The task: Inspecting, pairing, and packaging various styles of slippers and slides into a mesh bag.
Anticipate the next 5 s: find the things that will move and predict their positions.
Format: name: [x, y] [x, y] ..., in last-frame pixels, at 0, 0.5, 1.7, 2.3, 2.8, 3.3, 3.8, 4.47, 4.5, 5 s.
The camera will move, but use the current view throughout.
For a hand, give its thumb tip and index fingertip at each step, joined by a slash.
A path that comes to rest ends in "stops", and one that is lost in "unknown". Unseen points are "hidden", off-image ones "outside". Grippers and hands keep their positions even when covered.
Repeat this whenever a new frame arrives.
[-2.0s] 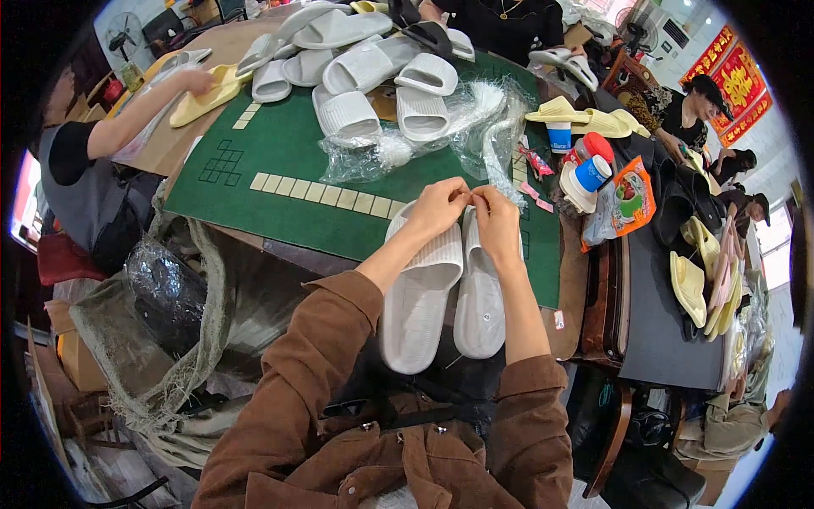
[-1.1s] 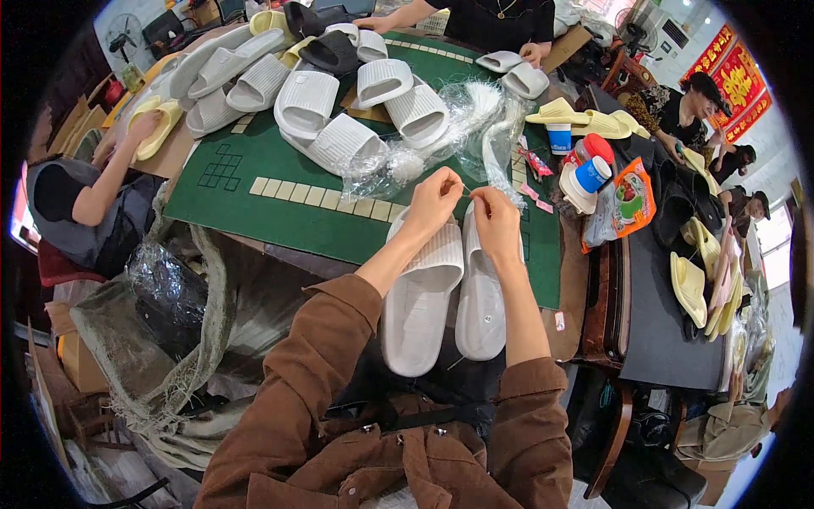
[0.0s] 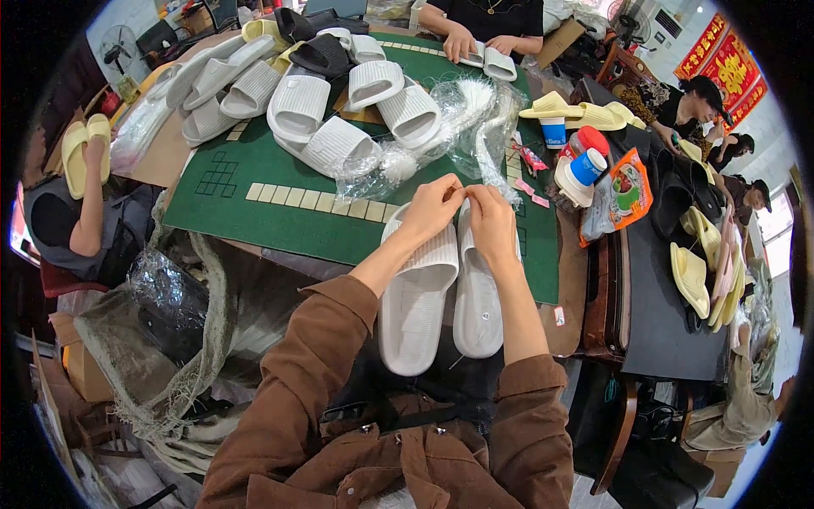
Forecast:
light grey slide, left of pair: [416, 291] [416, 291] [416, 291] [416, 291] [416, 291] [426, 265] [399, 256] [381, 259] [374, 261] [246, 260]
light grey slide with size sticker: [477, 285] [477, 285] [477, 285] [477, 285] [477, 285] [477, 285] [465, 276] [440, 292] [435, 294] [305, 276]
yellow slide, left of pair: [689, 280] [689, 280] [689, 280] [689, 280] [689, 280] [689, 280] [689, 280] [678, 282] [674, 282] [585, 323]
yellow slide with size sticker: [702, 234] [702, 234] [702, 234] [702, 234] [702, 234] [702, 234] [702, 234] [672, 237] [667, 233] [631, 269]
left hand: [462, 192]/[457, 194] [461, 188]/[455, 195] [461, 187]/[454, 191] [455, 180]/[451, 189] [463, 167]/[459, 174] [444, 289]/[446, 264] [448, 268]/[430, 231] [409, 282]/[402, 247] [405, 284]/[398, 249] [272, 277]/[255, 244]
right hand: [474, 196]/[469, 192] [481, 195]/[475, 193] [476, 200]/[471, 194] [483, 197]/[478, 194] [504, 205]/[499, 204] [541, 254]/[536, 254] [559, 274]/[559, 258] [683, 277]/[689, 284] [680, 277]/[685, 286] [593, 346]/[597, 343]

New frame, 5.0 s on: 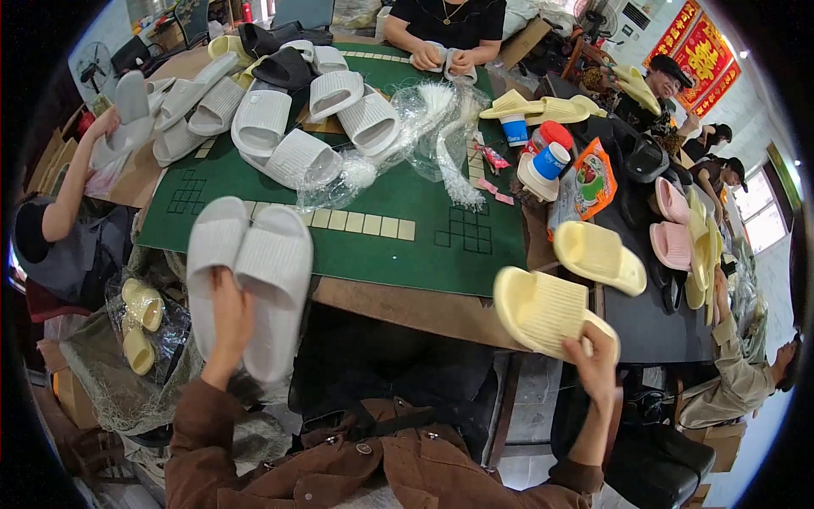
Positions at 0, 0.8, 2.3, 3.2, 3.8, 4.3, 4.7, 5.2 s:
light grey slide, left of pair: [218, 276] [162, 210] stops
light grey slide with size sticker: [275, 289] [202, 211] stops
yellow slide, left of pair: [555, 316] [374, 236] [384, 258] [384, 258] [390, 255] [392, 257] [393, 254] [386, 256]
yellow slide with size sticker: [598, 257] [414, 211] [440, 257] [440, 257] [444, 261] [442, 260] [445, 260] [444, 268]
thin white plastic tie: hidden hidden [482, 270] [414, 264] [424, 258] hidden hidden hidden
left hand: [243, 292]/[225, 260] [198, 203]/[181, 183] [461, 313]/[477, 306] [341, 253]/[345, 240] [415, 289]/[408, 269] [416, 278]/[402, 246] [413, 251]/[407, 238] [409, 250]/[409, 244]
right hand: [566, 338]/[571, 335] [426, 243]/[430, 218] [487, 212]/[474, 186] [470, 281]/[458, 266] [442, 254]/[443, 241] [441, 250]/[440, 245] [441, 245]/[445, 240] [439, 241]/[437, 217]

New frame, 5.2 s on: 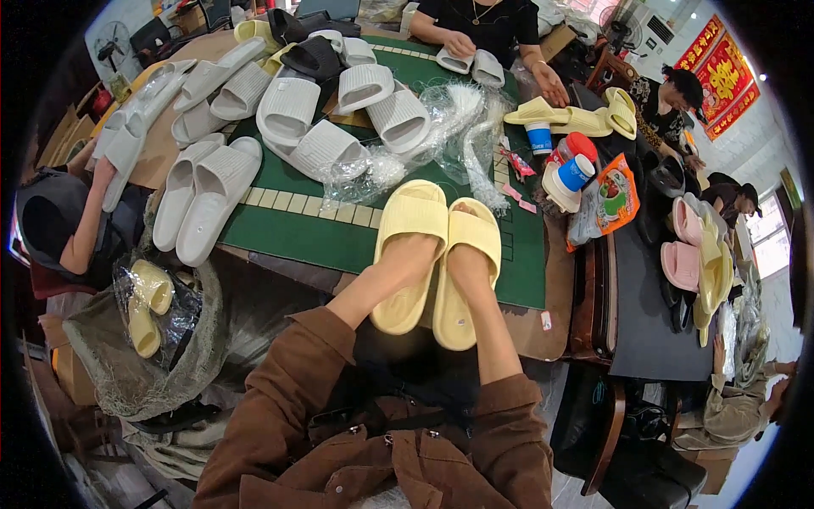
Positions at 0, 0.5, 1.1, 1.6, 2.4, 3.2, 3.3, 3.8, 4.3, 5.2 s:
yellow slide, left of pair: [408, 255] [405, 258] [408, 261] [408, 261] [408, 261] [403, 272] stops
yellow slide with size sticker: [467, 271] [464, 276] [463, 277] [458, 277] [461, 283] stops
thin white plastic tie: hidden hidden hidden [453, 264] [424, 197] [454, 198] [458, 198] [453, 198] [458, 198] [446, 197]
left hand: [431, 250]/[431, 244] [434, 274]/[429, 252] [447, 281]/[435, 254] [451, 269]/[435, 258] [455, 275]/[437, 253] [449, 193]/[447, 196] [453, 200]/[450, 202] [451, 201]/[449, 203] [458, 203]/[453, 205] [444, 200]/[439, 201]
right hand: [460, 243]/[459, 218] [455, 263]/[459, 237] [449, 259]/[451, 241] [468, 274]/[464, 261] [418, 197]/[430, 196] [460, 192]/[460, 196] [464, 192]/[463, 196] [460, 195]/[459, 201] [463, 194]/[462, 202] [453, 199]/[455, 198]

